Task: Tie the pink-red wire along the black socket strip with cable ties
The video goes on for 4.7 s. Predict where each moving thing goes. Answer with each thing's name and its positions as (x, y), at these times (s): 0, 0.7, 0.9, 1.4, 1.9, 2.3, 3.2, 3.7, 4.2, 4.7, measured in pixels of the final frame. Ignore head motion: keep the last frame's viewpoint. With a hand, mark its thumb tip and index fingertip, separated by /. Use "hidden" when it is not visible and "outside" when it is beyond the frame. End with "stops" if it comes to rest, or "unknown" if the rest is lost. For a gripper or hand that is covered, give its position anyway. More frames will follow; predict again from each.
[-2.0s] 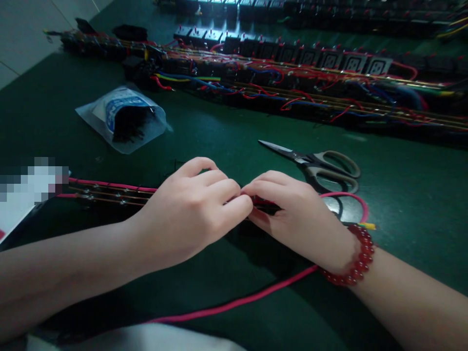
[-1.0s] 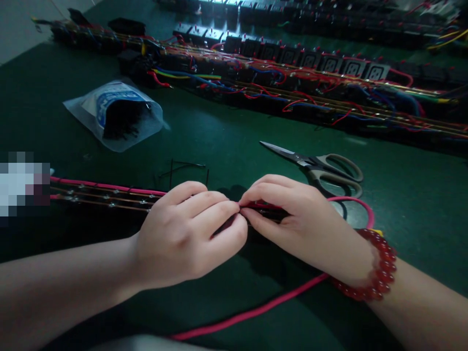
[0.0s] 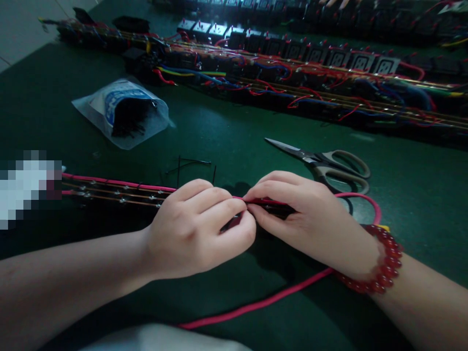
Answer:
black cable tie: (246, 202) (247, 201) (248, 203) (246, 204) (246, 204) (247, 204) (246, 198) (250, 184) (250, 182) (251, 186)
left hand: (242, 214)/(248, 218) (240, 219)/(247, 226) (240, 222)/(248, 228) (243, 237)/(251, 228) (245, 247)/(253, 234) (244, 236)/(250, 230) (246, 220)/(245, 211) (239, 211)/(249, 200) (243, 215)/(249, 207) (241, 213)/(246, 209)
right hand: (252, 203)/(245, 206) (258, 198)/(249, 203) (254, 203)/(247, 205) (252, 205)/(247, 208) (252, 203)/(252, 214) (253, 202)/(248, 204) (250, 201)/(248, 205) (254, 194)/(248, 204) (256, 190)/(247, 195) (256, 191)/(250, 195)

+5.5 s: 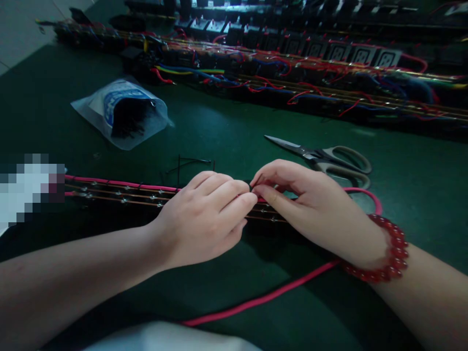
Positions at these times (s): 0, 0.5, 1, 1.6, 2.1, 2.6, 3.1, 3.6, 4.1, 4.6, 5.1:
pink-red wire: (300, 282) (300, 282) (300, 282) (300, 282) (300, 282) (300, 282) (300, 282) (300, 282) (300, 282) (310, 281) (308, 282)
grey-handled scissors: (318, 157) (318, 157) (316, 155) (323, 169) (324, 190) (335, 202) (318, 203) (316, 203) (323, 185) (325, 177) (322, 182)
black cable tie: (252, 184) (252, 182) (252, 179) (252, 179) (252, 179) (252, 179) (252, 179) (252, 179) (252, 179) (248, 199) (253, 201)
left hand: (242, 212)/(250, 202) (245, 215)/(253, 200) (243, 214)/(254, 204) (242, 214)/(250, 204) (245, 213)/(251, 195) (244, 212)/(254, 186) (244, 212)/(256, 189) (244, 211)/(256, 187) (245, 212)/(252, 181) (240, 214)/(245, 210) (247, 227)/(259, 209)
right hand: (259, 186)/(254, 187) (311, 176)/(300, 165) (327, 166)/(328, 165) (316, 191)/(324, 169) (321, 209)/(331, 196) (336, 230)/(349, 216) (315, 236)/(331, 216) (316, 238)/(331, 217) (314, 206)/(341, 198) (319, 200)/(348, 188) (321, 216)/(344, 194)

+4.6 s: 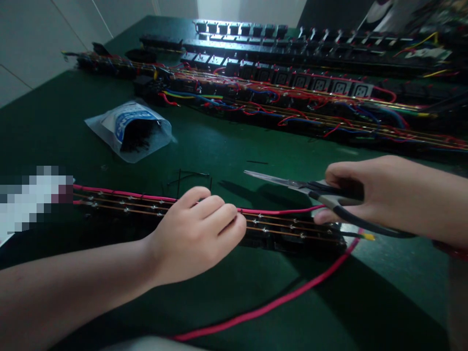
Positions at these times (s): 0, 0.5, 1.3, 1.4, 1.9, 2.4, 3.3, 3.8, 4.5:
black socket strip with copper rails: (208, 220) (213, 221) (217, 220) (216, 220) (236, 222) (234, 222) (235, 223) (242, 223) (254, 225)
pink-red wire: (300, 291) (299, 292) (301, 294) (301, 294) (317, 299) (314, 297) (314, 297) (319, 298) (330, 300)
grey-handled scissors: (311, 191) (308, 196) (311, 211) (311, 211) (313, 211) (303, 215) (298, 213) (299, 202) (295, 209)
left hand: (234, 224)/(238, 220) (241, 237)/(251, 219) (242, 229)/(230, 224) (241, 228)/(232, 223) (242, 235)/(246, 226) (241, 234)/(243, 227) (239, 231)/(241, 229) (244, 240)/(250, 226) (244, 255)/(265, 230)
right hand: (306, 212)/(332, 201) (308, 226)/(328, 207) (309, 240)/(330, 227) (309, 240)/(330, 226) (313, 238)/(331, 224) (306, 245)/(326, 230) (299, 241)/(324, 229) (295, 226)/(321, 215) (287, 233)/(313, 222)

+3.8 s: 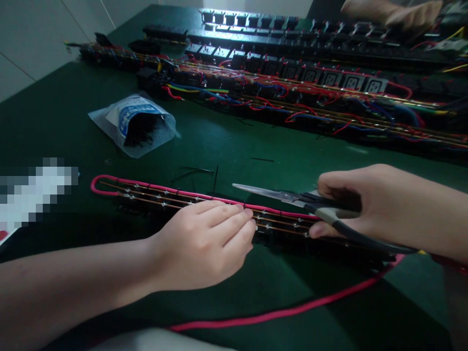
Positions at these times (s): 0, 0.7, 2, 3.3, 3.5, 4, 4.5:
black socket strip with copper rails: (247, 221) (260, 223) (257, 224) (260, 225) (259, 226) (247, 222) (218, 217)
pink-red wire: (325, 299) (336, 302) (332, 303) (342, 300) (341, 301) (338, 302) (311, 297)
grey-handled scissors: (307, 202) (303, 209) (292, 208) (296, 174) stops
left hand: (249, 239)/(256, 225) (249, 254)/(271, 229) (255, 260)/(268, 228) (250, 251)/(265, 233) (248, 249)/(262, 233) (247, 253)/(262, 243) (247, 264)/(249, 256)
right hand: (302, 226)/(330, 215) (294, 233)/(320, 223) (292, 223)/(316, 221) (310, 179)/(307, 170) (310, 211)/(314, 190) (304, 238)/(310, 228) (294, 243)/(284, 214)

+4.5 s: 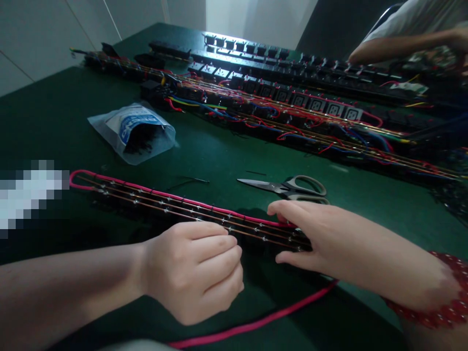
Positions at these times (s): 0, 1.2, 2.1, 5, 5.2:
black socket strip with copper rails: (212, 226) (190, 219) (190, 223) (246, 217) (246, 216)
pink-red wire: (296, 306) (282, 303) (280, 312) (275, 220) (275, 222)
left hand: (238, 273)/(241, 266) (238, 235)/(236, 216) outside/(241, 341) (224, 223)/(233, 224) (224, 222)/(233, 228)
right hand: (282, 254)/(274, 226) (282, 252)/(271, 224) (290, 246)/(288, 242) unknown

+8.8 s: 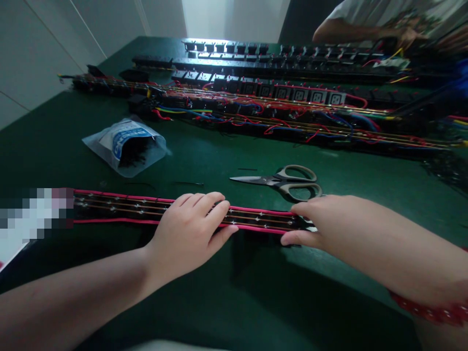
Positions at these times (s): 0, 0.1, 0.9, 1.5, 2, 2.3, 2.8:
black socket strip with copper rails: (190, 214) (191, 214) (185, 211) (208, 230) stops
pink-red wire: (247, 227) (248, 227) (231, 220) (259, 248) stops
black cable tie: (189, 183) (189, 183) (189, 183) (189, 183) (193, 184) (190, 189) (272, 224)
left hand: (233, 225)/(229, 206) (233, 224)/(230, 206) (229, 214)/(227, 200) (246, 237)/(238, 224) (195, 188)/(195, 181) (194, 186)/(191, 189) (260, 223)/(266, 235)
right hand: (276, 234)/(294, 223) (277, 233)/(291, 222) (240, 217)/(243, 210) (264, 241)/(257, 220) (273, 247)/(261, 223) (274, 243)/(261, 221) (280, 241)/(267, 225)

